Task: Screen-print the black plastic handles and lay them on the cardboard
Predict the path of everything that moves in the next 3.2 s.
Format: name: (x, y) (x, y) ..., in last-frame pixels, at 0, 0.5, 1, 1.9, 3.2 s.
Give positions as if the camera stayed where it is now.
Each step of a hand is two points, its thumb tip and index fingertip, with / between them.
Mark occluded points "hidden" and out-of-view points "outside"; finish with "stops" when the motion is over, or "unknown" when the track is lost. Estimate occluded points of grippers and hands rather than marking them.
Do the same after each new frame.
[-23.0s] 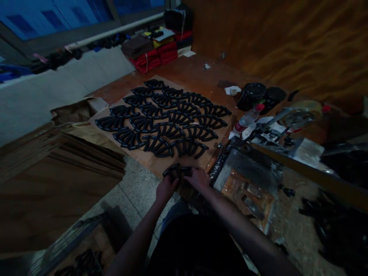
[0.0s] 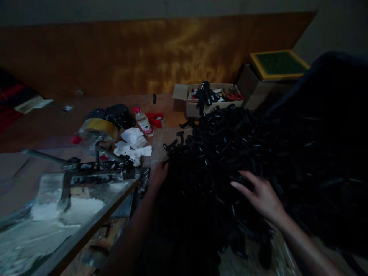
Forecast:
aluminium printing screen with yellow edge: (57, 222) (57, 222) (57, 222) (57, 222) (108, 238)
ink-covered squeegee: (52, 193) (52, 193) (52, 193) (52, 193) outside
left hand: (167, 164)/(166, 163) (197, 267)/(203, 247) outside outside (44, 267)/(66, 240)
right hand: (234, 181)/(232, 173) (252, 228)/(251, 213) (214, 238)/(213, 214) (96, 253)/(88, 244) (71, 267)/(73, 263)

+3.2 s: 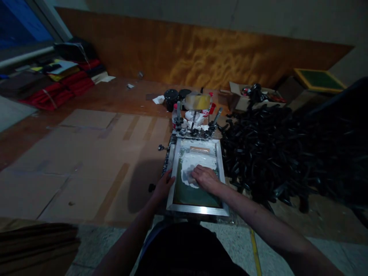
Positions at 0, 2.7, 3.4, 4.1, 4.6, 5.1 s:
aluminium printing screen with yellow edge: (197, 176) (201, 177) (197, 176) (203, 159) (209, 141) (209, 141)
ink-covered squeegee: (193, 176) (196, 146) (191, 170) (201, 129) stops

